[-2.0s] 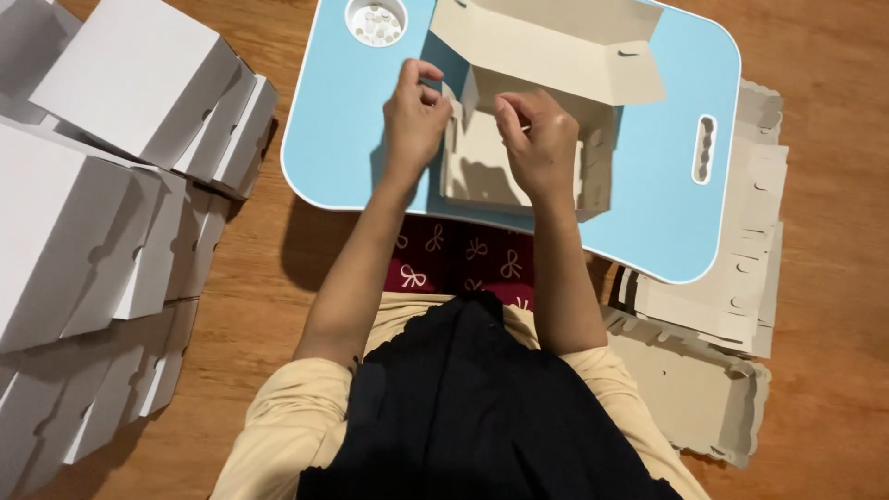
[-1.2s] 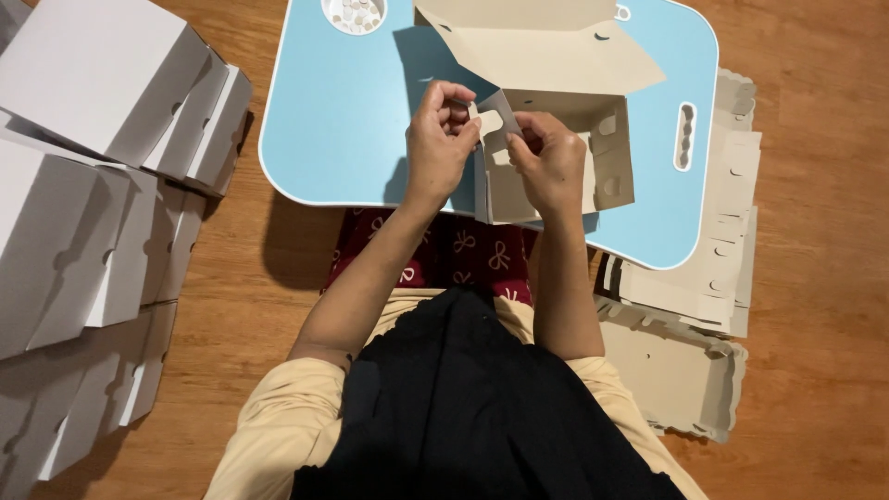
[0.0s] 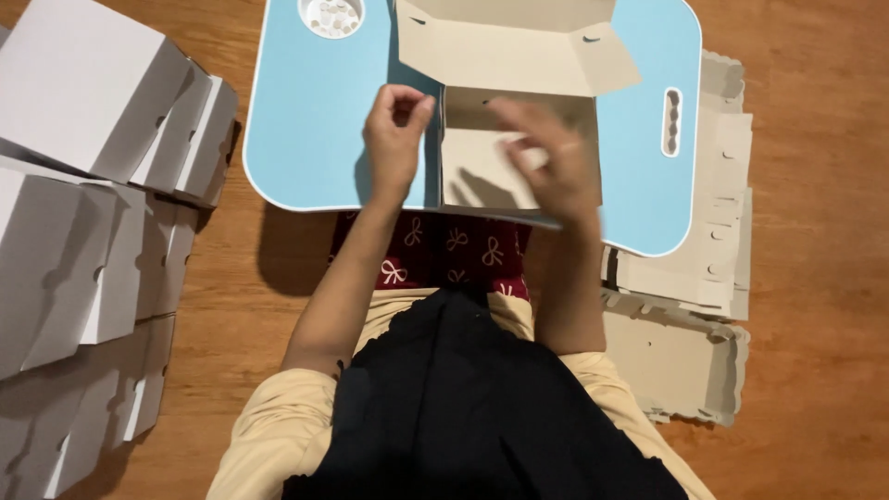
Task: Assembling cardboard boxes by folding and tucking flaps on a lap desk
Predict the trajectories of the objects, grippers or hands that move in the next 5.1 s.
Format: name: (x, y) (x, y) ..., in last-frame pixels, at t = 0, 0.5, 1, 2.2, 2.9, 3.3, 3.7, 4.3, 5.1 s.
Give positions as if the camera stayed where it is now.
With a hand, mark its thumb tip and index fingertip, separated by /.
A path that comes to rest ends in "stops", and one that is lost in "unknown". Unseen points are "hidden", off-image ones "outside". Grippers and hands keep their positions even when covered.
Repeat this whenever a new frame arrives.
white cardboard box with hinged lid: (518, 111) (515, 117) (521, 105) (534, 95) (545, 112) (562, 92) (563, 88) (544, 82) (519, 65)
left hand: (430, 100)/(423, 99) (460, 112)/(434, 80) (438, 50)/(418, 5) (464, 68)/(478, 72) (650, 207)/(646, 193) (642, 158)/(626, 186) (598, 125)/(583, 139) (571, 118)/(570, 112) (574, 115)/(571, 117)
right hand: (511, 141)/(502, 103) (593, 130)/(596, 110) (637, 65)/(619, 57) (591, 73)/(663, 42) (588, 97)/(642, 75) (597, 124)/(628, 111) (609, 145)/(613, 139) (608, 136)/(607, 122) (598, 120)/(594, 116)

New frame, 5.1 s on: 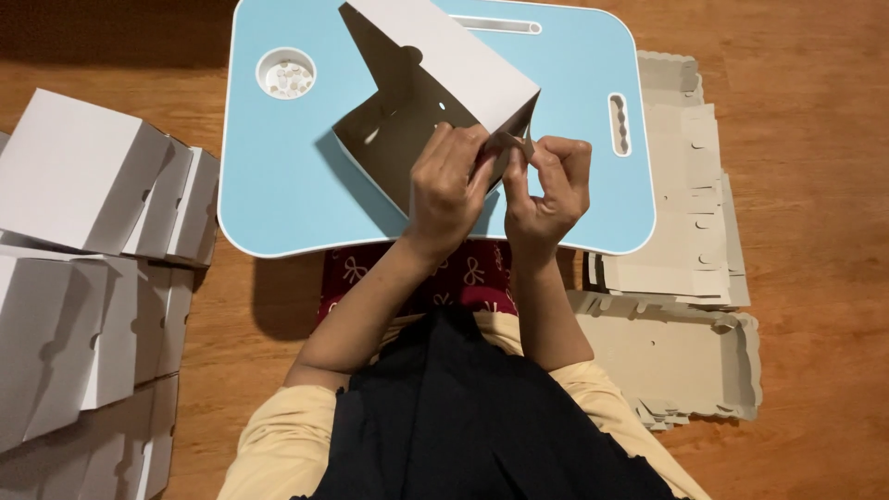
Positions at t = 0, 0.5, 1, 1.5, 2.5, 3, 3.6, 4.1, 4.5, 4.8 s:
white cardboard box with hinged lid: (438, 108) (431, 111) (421, 104) (423, 108) (415, 120) (421, 117) (436, 113) (427, 115) stops
left hand: (496, 143)/(492, 145) (486, 147)/(481, 148) (470, 154)/(466, 145) (473, 152)/(471, 143) (476, 160)/(474, 148) (482, 163)/(480, 146) (483, 164)/(480, 151) stops
right hand: (518, 145)/(513, 141) (511, 148)/(506, 149) (499, 147)/(495, 151) (497, 148)/(494, 150) (499, 149)/(491, 147) (501, 151)/(495, 151) (500, 154)/(500, 146) (503, 156)/(506, 162) (505, 150)/(504, 149) (501, 151)/(501, 150)

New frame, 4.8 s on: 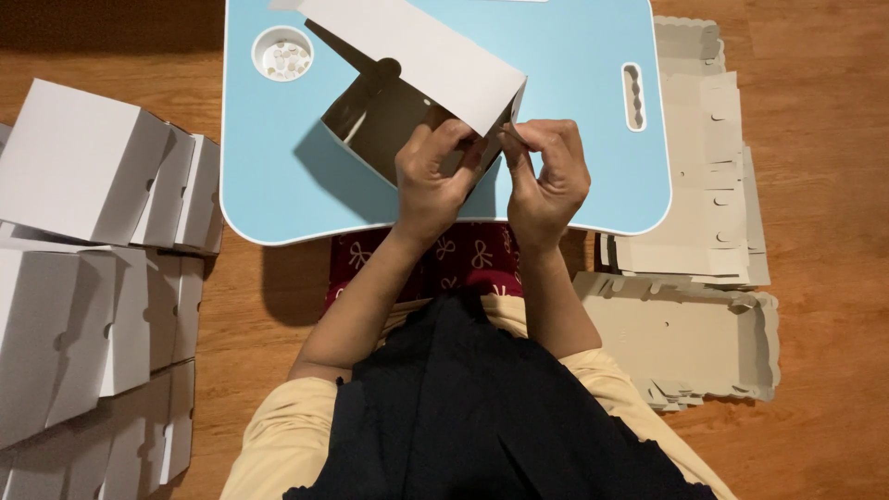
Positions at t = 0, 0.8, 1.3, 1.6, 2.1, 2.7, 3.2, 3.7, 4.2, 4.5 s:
white cardboard box with hinged lid: (422, 97) (414, 104) (427, 109) (462, 125) (475, 116) (479, 121) (486, 114) (495, 110) stops
left hand: (481, 143)/(481, 133) (482, 146)/(485, 140) (500, 178)/(524, 130) (431, 184)/(430, 163) (432, 140)/(360, 115) (452, 161)/(382, 121) (418, 141)/(418, 143) (429, 145)/(429, 136) (445, 141)/(440, 146) (443, 143)/(440, 150)
right hand: (502, 129)/(503, 129) (487, 146)/(493, 138) (520, 124)/(532, 112) (578, 95)/(581, 83) (587, 80)/(587, 70) (438, 170)/(447, 160) (493, 169)/(498, 150) (458, 149)/(460, 156) (467, 147)/(462, 142) (466, 147)/(463, 139)

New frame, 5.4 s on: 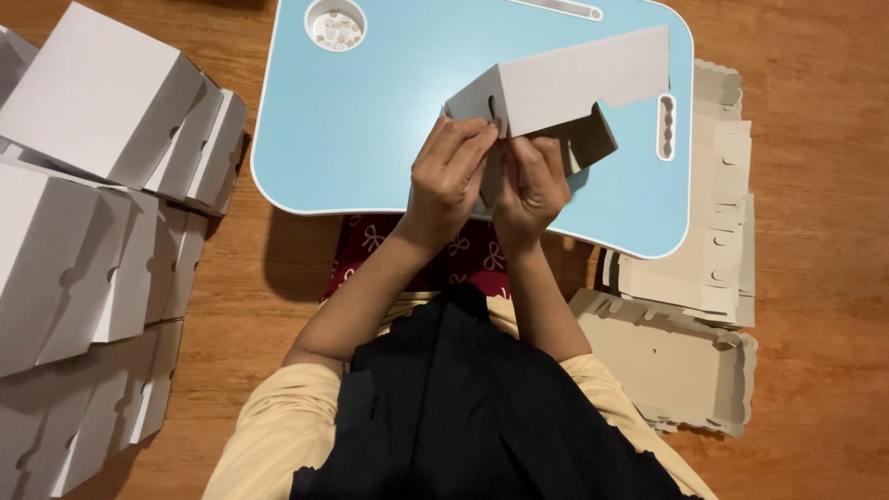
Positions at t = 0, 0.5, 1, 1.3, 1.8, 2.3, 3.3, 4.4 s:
white cardboard box with hinged lid: (553, 111) (548, 128) (561, 95) (537, 101) (515, 95) (522, 88) (512, 128) (500, 132)
left hand: (490, 134)/(496, 130) (469, 160)/(456, 78) (496, 106)/(479, 42) (467, 43)/(466, 1) (433, 49)/(440, 15) (433, 54)/outside (403, 107)/(451, 52) (426, 170)/(428, 138)
right hand: (506, 141)/(501, 135) (592, 190)/(574, 170) (637, 153)/(667, 129) (602, 114)/(614, 72) (605, 88)/(613, 44) (605, 104)/(622, 45) (566, 124)/(576, 86) (542, 198)/(574, 145)

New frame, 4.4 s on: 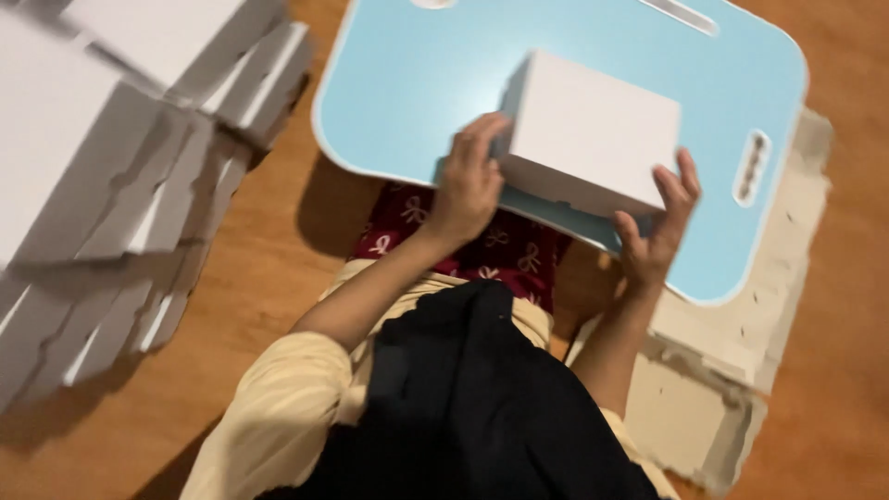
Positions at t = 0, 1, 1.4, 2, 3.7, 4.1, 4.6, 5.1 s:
white cardboard box with hinged lid: (586, 139) (528, 74) outside (235, 23) hidden hidden hidden hidden
flat die-cut cardboard box blank: (750, 285) hidden hidden hidden hidden (666, 298) (664, 294) (663, 286)
left hand: (496, 159)/(508, 126) (439, 142)/(438, 103) (294, 66)/(213, 21) (255, 39)/outside (555, 73)/(559, 26) (629, 123)/(638, 78) stops
right hand: (610, 218)/(659, 171) (536, 143)/(572, 107) outside outside unknown

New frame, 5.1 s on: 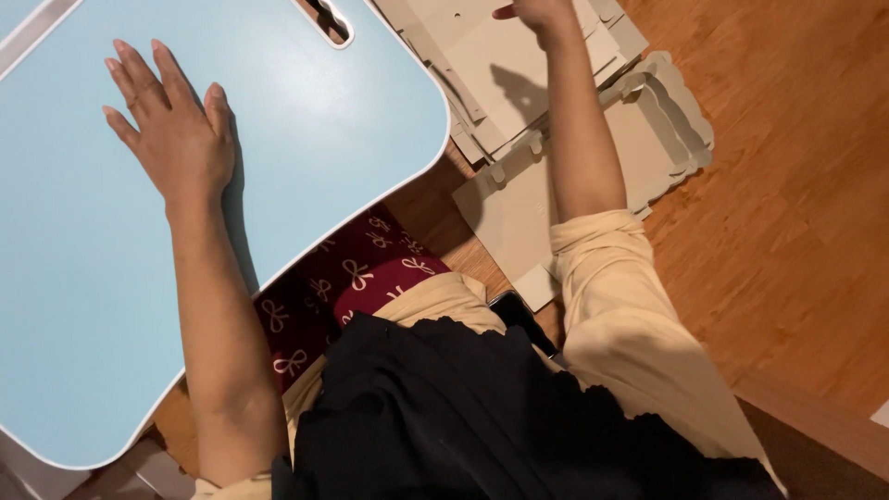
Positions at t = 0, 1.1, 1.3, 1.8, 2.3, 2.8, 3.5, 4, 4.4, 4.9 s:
flat die-cut cardboard box blank: (507, 56) (451, 20) (435, 10) (244, 147) (100, 206) (95, 198) (79, 219) (83, 205) (101, 195) (138, 238)
left hand: (208, 87)/(153, 43) (214, 95)/(158, 51) (186, 93)/(143, 56) (101, 181)/(22, 117) (202, 303)/(149, 265) (237, 328)/(191, 276) (190, 346)/(179, 322) (226, 315)/(190, 274) (242, 334)/(188, 279) (207, 384)/(198, 360)

